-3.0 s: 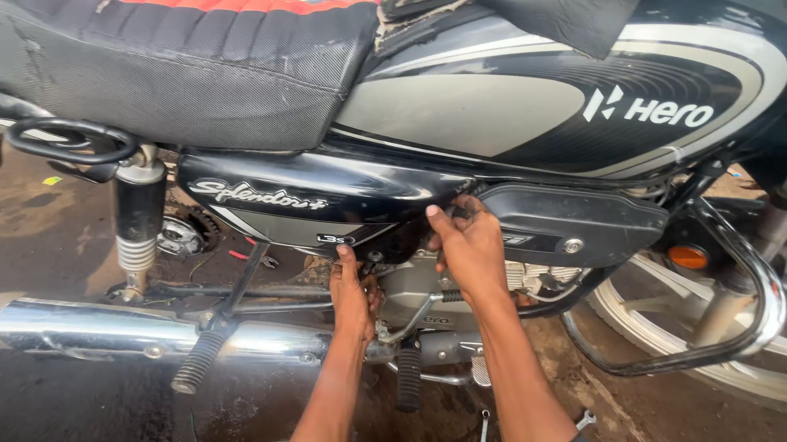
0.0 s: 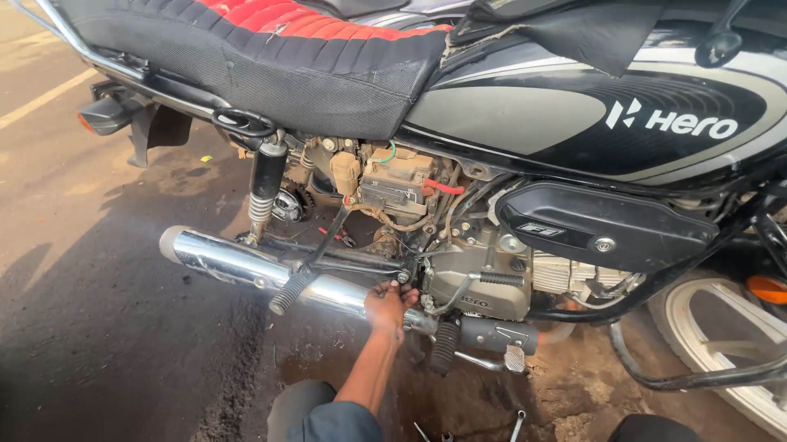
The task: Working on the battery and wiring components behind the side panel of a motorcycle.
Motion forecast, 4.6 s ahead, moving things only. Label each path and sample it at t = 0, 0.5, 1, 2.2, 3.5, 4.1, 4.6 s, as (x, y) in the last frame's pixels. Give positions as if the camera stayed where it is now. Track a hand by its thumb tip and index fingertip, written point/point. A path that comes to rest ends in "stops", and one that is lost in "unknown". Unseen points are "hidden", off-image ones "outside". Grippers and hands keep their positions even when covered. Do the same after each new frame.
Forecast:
thin black wire: (412, 273) (419, 256) (431, 229) (435, 216) (428, 210) (431, 207) (426, 203)
left hand: (395, 285)/(392, 285) (417, 275)/(421, 267) (428, 232)/(427, 228) (433, 226)/(434, 214) (429, 216)/(425, 207) (435, 214)/(432, 212) (429, 217)/(429, 212)

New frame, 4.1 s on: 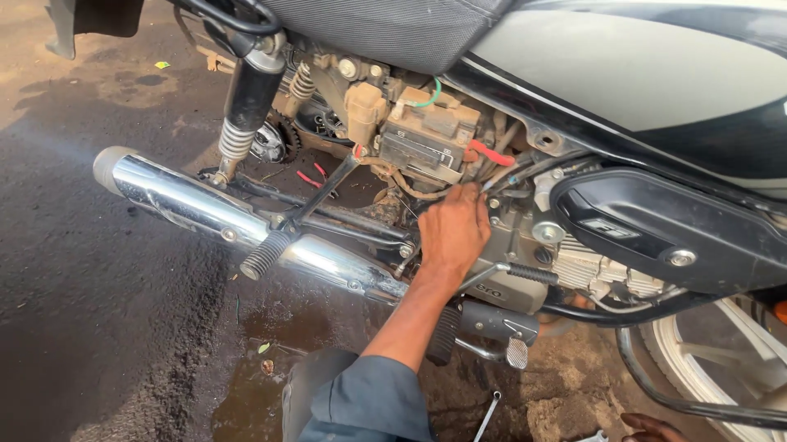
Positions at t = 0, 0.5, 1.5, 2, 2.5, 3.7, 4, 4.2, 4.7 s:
thin black wire: (477, 184) (467, 177) (479, 167) (487, 175) (485, 176) (509, 163) hidden hidden hidden
left hand: (482, 196)/(476, 191) (468, 196)/(467, 190) (487, 168)/(480, 168) (487, 169)/(488, 167) (488, 169)/(484, 164) (520, 172)/(517, 161) (515, 169)/(516, 144) (537, 169)/(537, 138) (564, 149)/(546, 144)
right hand: (629, 423)/(631, 410) (561, 179)/(561, 172) (517, 192)/(528, 153) (522, 207)/(546, 157) (511, 212)/(538, 156) (567, 282)/(571, 273) (538, 261)/(536, 253) (525, 233)/(517, 230) (514, 182)/(504, 168)

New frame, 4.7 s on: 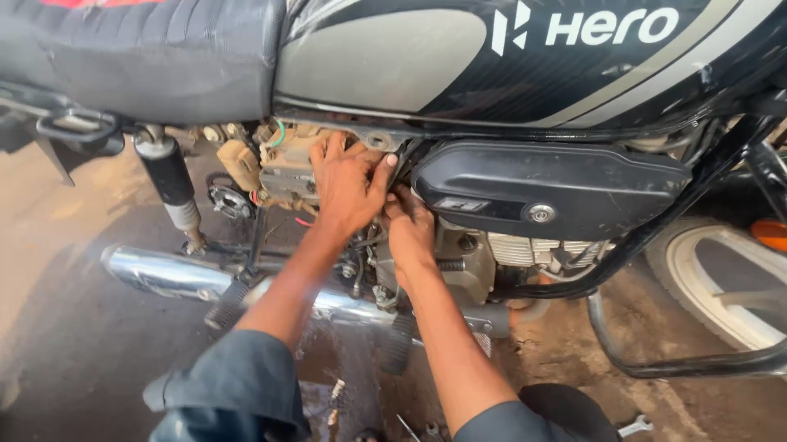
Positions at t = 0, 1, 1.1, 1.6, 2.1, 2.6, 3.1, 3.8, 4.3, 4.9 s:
left hand: (394, 157)/(388, 157) (404, 147)/(388, 144) (401, 147)/(389, 143) (405, 156)/(393, 149) (416, 157)/(406, 147) (420, 154)/(409, 152) (405, 154)/(393, 158) (410, 163)/(405, 161) (406, 160)/(400, 162) (410, 162)/(405, 167)
right hand: (388, 195)/(383, 184) (390, 190)/(392, 180) (390, 188)/(393, 181) (392, 189)/(390, 182) (392, 194)/(393, 184) (402, 201)/(399, 192) (376, 199)/(405, 183) (382, 214)/(376, 205) (372, 211)/(377, 198) (380, 209)/(379, 207)

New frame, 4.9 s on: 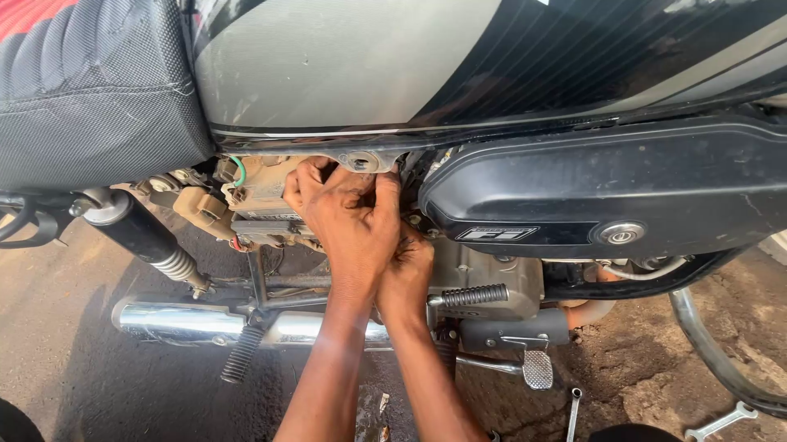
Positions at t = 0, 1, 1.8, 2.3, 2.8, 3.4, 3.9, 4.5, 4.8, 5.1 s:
thin black wire: hidden hidden hidden (345, 227) (344, 212) (359, 199) (359, 201) (384, 190) (386, 183) (386, 179)
left hand: (392, 173)/(388, 179) (384, 176)/(372, 203) (373, 180)/(368, 190) (347, 236)/(344, 215) (340, 204)/(343, 194) (352, 192)/(359, 188) (350, 186)/(360, 188) (374, 171)/(380, 164) (373, 167)/(373, 159) (382, 163)/(395, 158)
right hand: (371, 231)/(370, 227) (368, 236)/(367, 227) (358, 247)/(374, 229) (354, 251)/(358, 231) (382, 192)/(394, 158) (355, 212)/(358, 205) (349, 203)/(361, 162) (370, 164)/(386, 154) (372, 167)/(386, 157) (364, 168)/(362, 163)

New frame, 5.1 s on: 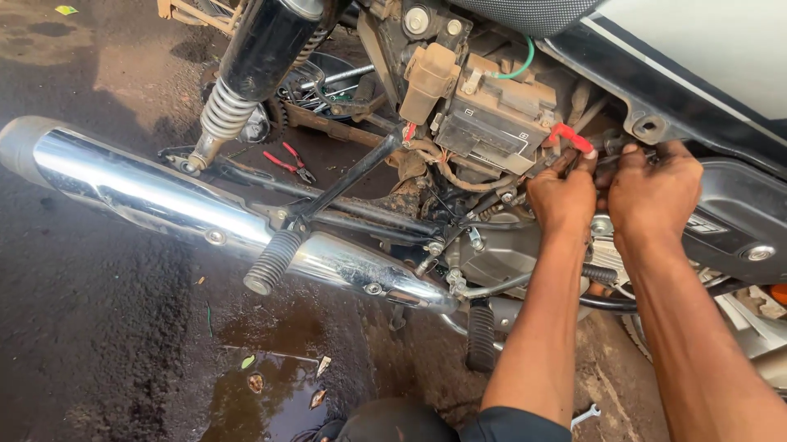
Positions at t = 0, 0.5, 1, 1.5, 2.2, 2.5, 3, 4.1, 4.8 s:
thin black wire: (600, 165) (597, 166) (594, 164) (595, 161) (592, 165) (588, 165) (589, 166) (586, 158) (585, 166)
left hand: (593, 148)/(580, 149) (587, 153)/(572, 155) (582, 151)/(569, 154) (586, 152)/(570, 154) (581, 155)/(568, 154) (576, 158)/(567, 155) (574, 158)/(565, 154) (578, 149)/(577, 148) (576, 153)/(572, 150)
right hand: (627, 146)/(626, 141) (626, 151)/(631, 143) (629, 148)/(632, 134) (615, 142)/(626, 136) (626, 143)/(630, 131) (606, 150)/(610, 147) (616, 154)/(623, 132) (598, 147)/(603, 141) (607, 157)/(613, 154)

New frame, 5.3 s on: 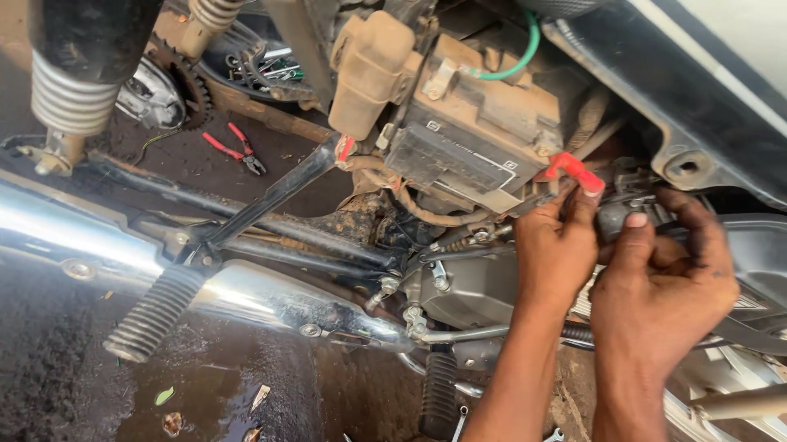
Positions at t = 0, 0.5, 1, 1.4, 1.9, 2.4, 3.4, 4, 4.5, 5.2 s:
thin black wire: (568, 204) (565, 199) (563, 200) (566, 202) (564, 203) (565, 202) (603, 207) (594, 199) (595, 202) (614, 200)
left hand: (596, 186)/(595, 179) (595, 180)/(592, 186) (593, 182)/(586, 176) (596, 183)/(585, 180) (590, 185)/(583, 183) (591, 185)/(588, 189) (598, 188)/(585, 178) (579, 187)/(563, 188) (576, 187)/(561, 183) (588, 193)/(574, 188)
right hand: (637, 213)/(664, 194) (625, 215)/(651, 190) (621, 227)/(642, 191) (615, 219)/(656, 191) (605, 205)/(646, 183) (613, 198)/(654, 191) (636, 184)/(638, 176) (637, 181)/(626, 176) (641, 181)/(626, 167) (651, 176)/(640, 169)

